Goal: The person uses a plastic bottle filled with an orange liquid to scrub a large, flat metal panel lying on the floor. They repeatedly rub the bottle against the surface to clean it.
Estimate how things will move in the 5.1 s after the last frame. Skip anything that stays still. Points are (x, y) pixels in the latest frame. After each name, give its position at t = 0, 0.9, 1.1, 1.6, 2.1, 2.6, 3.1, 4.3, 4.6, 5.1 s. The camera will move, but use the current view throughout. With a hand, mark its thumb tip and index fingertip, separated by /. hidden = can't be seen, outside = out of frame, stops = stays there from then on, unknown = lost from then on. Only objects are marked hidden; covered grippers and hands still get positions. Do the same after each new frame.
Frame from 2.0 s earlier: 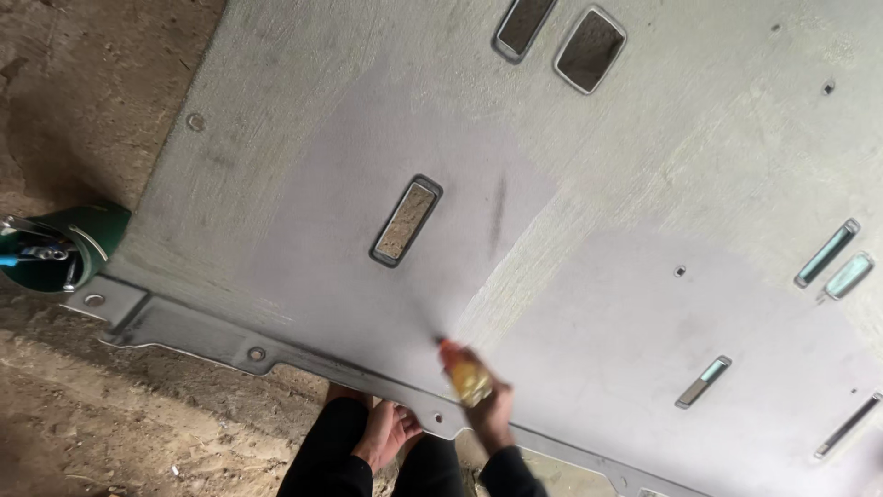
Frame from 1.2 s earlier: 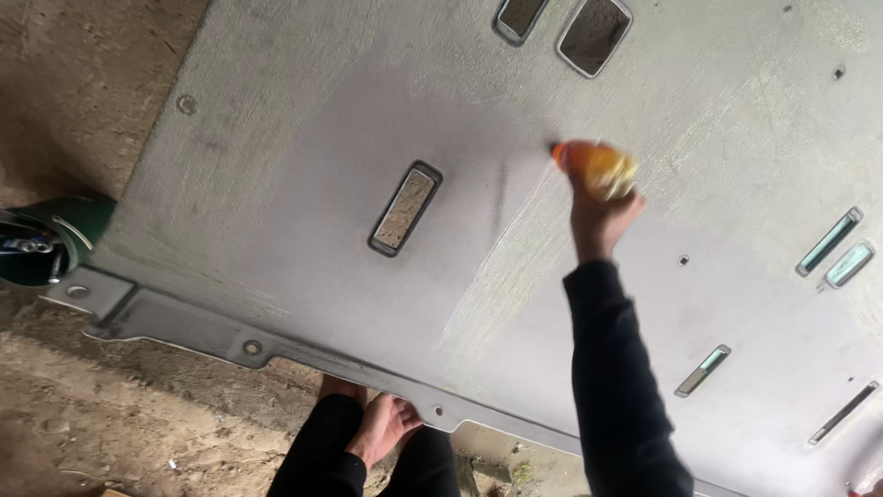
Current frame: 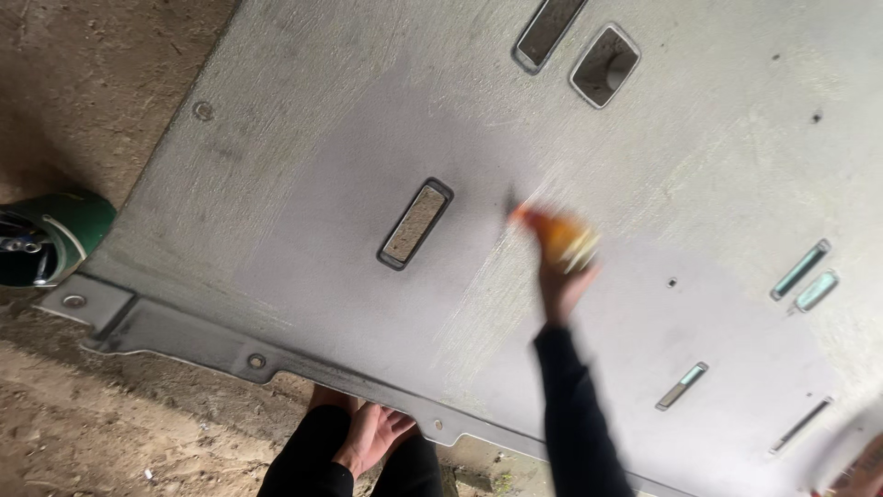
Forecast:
plastic bottle of orange liquid with red cap: (557, 235) (514, 282) (583, 181) (587, 149) (550, 200) (497, 283) (468, 314) (550, 134) (407, 357) (409, 349)
right hand: (555, 240)/(559, 230) (550, 287)/(512, 250) (581, 187)/(605, 163) (565, 165)/(580, 171) (538, 202)/(556, 196) (545, 290)/(492, 258) (482, 318)/(453, 290) (523, 168)/(541, 162) (432, 321)/(436, 314) (477, 321)/(427, 297)

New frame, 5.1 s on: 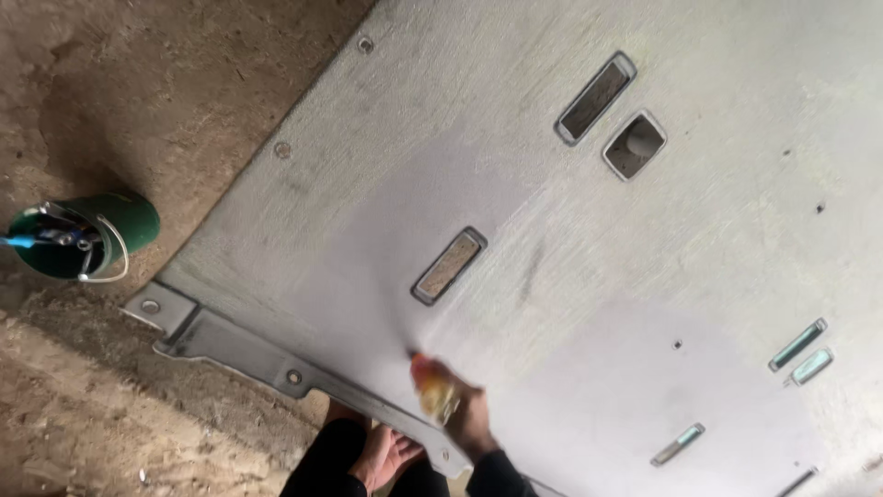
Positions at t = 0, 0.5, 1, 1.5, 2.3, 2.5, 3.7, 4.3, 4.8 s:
plastic bottle of orange liquid with red cap: (435, 387) (432, 419) (546, 454) (609, 491) (563, 468) (525, 477) (392, 402) (444, 445) (477, 457)
left hand: (396, 414)/(414, 420) (397, 421)/(414, 425) (396, 443)/(402, 441) (409, 452)/(408, 443) (407, 452)/(404, 425) (396, 441)/(387, 409) (385, 419)/(386, 396) (388, 419)/(389, 396) (385, 425)/(385, 393)
right hand: (501, 366)/(453, 338) (430, 405)/(438, 379) (555, 468)/(544, 432) outside/(610, 467) (552, 483)/(558, 449) (511, 494)/(521, 456) (380, 414)/(382, 387) (433, 454)/(431, 426) (463, 466)/(470, 436)

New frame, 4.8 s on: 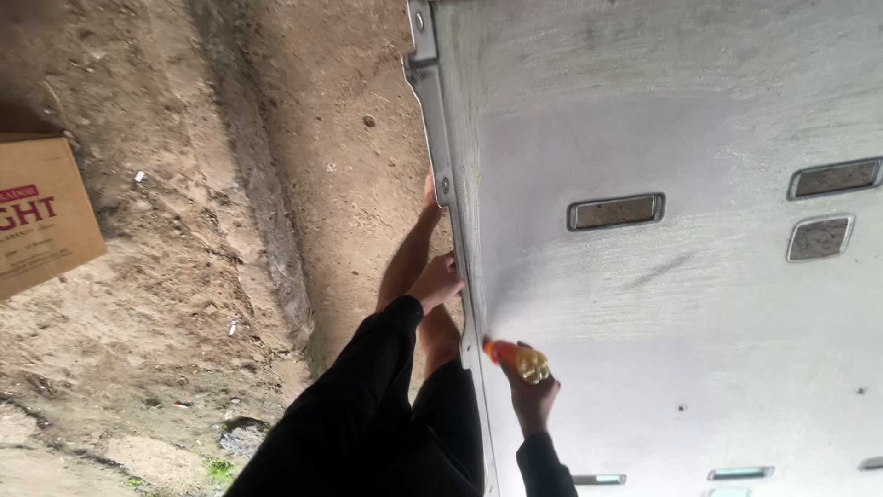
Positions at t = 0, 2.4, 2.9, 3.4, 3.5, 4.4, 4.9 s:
plastic bottle of orange liquid with red cap: (519, 359) (532, 137) (519, 268) (518, 360) (519, 361) (533, 220) (531, 309)
left hand: (462, 282)/(473, 258) (471, 290)/(472, 260) (467, 289)/(471, 270) (464, 289)/(462, 280) (465, 290)/(463, 281) (470, 291)/(471, 262) (468, 288)/(473, 256)
right hand: (502, 357)/(522, 341) (518, 152)/(531, 134) (549, 269)/(524, 249) (509, 352)/(524, 330) (507, 359)/(520, 337) (539, 237)/(537, 219) (533, 305)/(529, 284)

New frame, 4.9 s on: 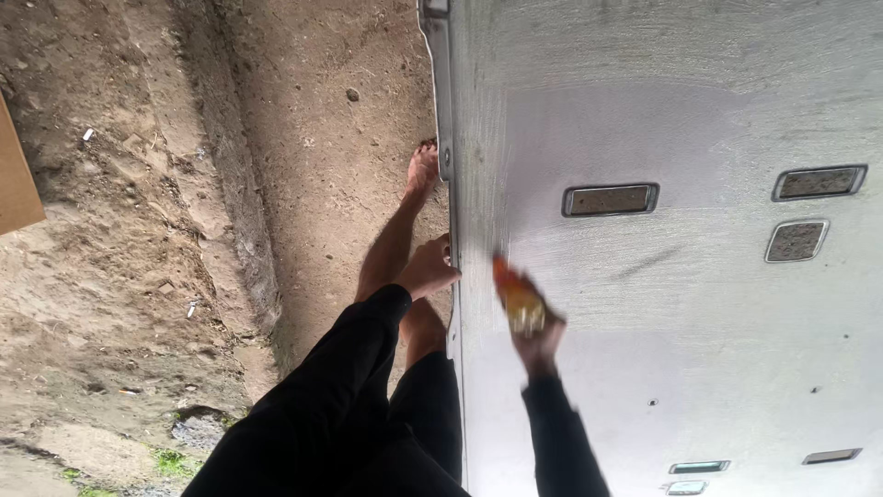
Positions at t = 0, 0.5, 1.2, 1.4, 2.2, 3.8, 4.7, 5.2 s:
plastic bottle of orange liquid with red cap: (519, 297) (502, 331) (530, 245) (524, 336) (581, 140) (564, 128) (709, 115) (578, 148)
left hand: (455, 272)/(461, 240) (458, 272)/(460, 243) (456, 271)/(460, 245) (452, 275)/(453, 249) (443, 269)/(446, 238) (431, 111)/(425, 128) (403, 120)/(409, 132) (416, 116)/(417, 124)
right hand: (523, 293)/(518, 271) (501, 315)/(505, 303) (543, 271)/(536, 250) (542, 324)/(535, 303) (566, 145)/(585, 126) (653, 165)/(626, 112) (755, 143)/(720, 93) (674, 197)/(644, 152)

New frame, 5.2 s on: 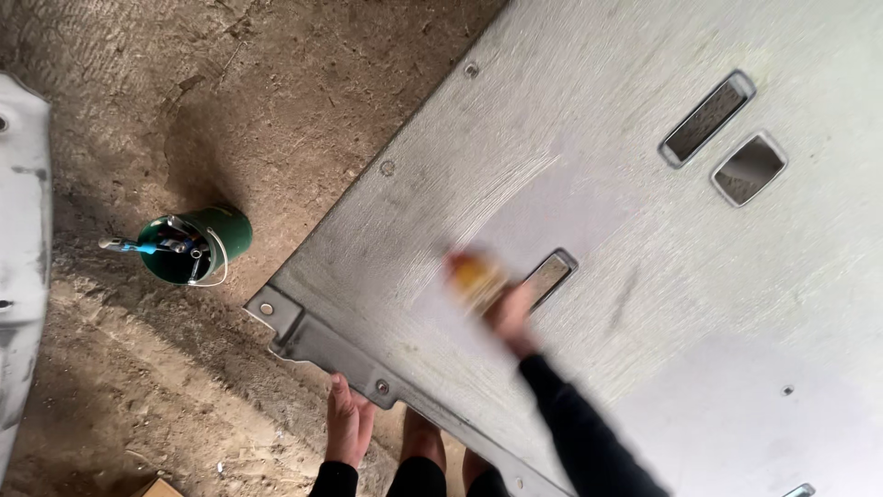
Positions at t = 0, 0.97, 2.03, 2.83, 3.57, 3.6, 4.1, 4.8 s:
plastic bottle of orange liquid with red cap: (473, 277) (439, 349) (489, 302) (457, 350) (623, 204) (648, 186) (641, 198) (446, 399)
right hand: (580, 248)/(526, 233) (516, 300)/(496, 296) (551, 264)/(513, 265) (552, 292)/(520, 279) (642, 205)/(614, 193) (654, 212)/(617, 194) (629, 254)/(586, 236) (558, 329)/(516, 316)

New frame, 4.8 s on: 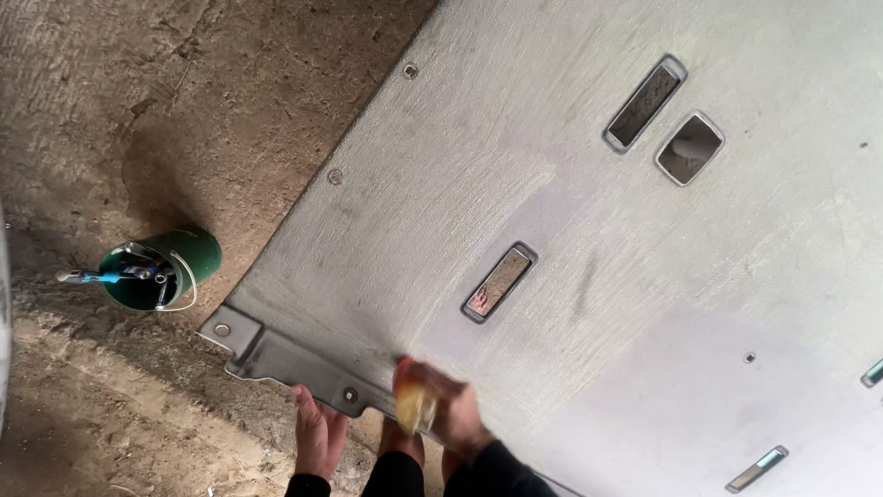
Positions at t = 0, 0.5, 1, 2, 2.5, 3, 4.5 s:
plastic bottle of orange liquid with red cap: (415, 395) (429, 383) (432, 384) (473, 339) (467, 362) (479, 379) (461, 391)
right hand: (519, 316)/(478, 307) (521, 324)/(479, 313) (486, 352)/(445, 331) (467, 360)/(481, 333) (454, 376)/(467, 346) (457, 375)/(466, 352) (448, 377)/(449, 355)

